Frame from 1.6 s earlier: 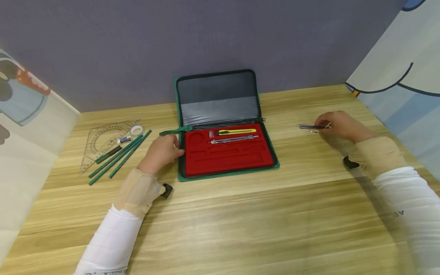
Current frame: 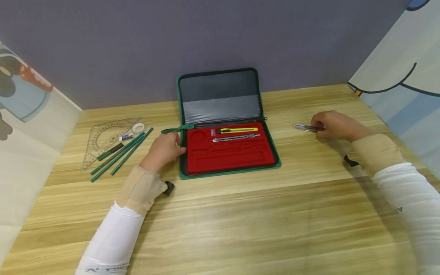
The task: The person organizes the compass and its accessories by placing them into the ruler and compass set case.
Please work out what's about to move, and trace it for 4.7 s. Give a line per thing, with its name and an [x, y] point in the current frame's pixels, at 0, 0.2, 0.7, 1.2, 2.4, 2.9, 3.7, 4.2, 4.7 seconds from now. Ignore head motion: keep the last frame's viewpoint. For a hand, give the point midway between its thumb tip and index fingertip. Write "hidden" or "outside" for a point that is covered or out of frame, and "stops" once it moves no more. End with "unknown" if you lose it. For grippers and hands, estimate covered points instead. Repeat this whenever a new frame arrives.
large silver compass: [311, 128] [309, 128] [290, 133] [266, 135] [234, 142] stops
right hand: [319, 133] [316, 133] [298, 134] [274, 136] [241, 143] [238, 145] stops

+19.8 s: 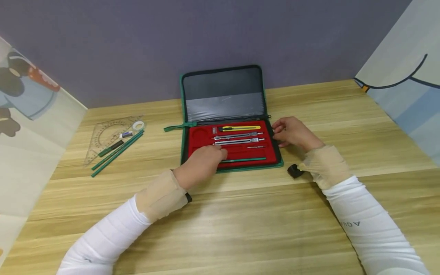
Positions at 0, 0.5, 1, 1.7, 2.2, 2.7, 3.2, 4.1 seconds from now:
left hand: [223, 162] [221, 161] [220, 159] [158, 149] [122, 153] [111, 161] stops

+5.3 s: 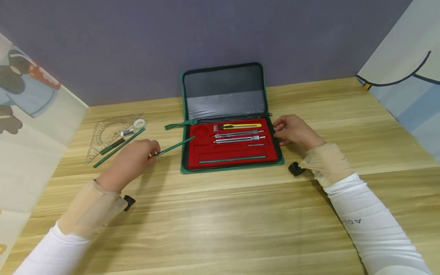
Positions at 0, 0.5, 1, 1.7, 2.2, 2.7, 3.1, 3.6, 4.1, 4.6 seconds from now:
green pencil: [169, 149] [185, 153] [200, 154] [220, 156] [229, 156] [233, 156] stops
left hand: [158, 156] [170, 159] [182, 160] [207, 157] [218, 157] [223, 156] [225, 156] [226, 156] [226, 156] [219, 155]

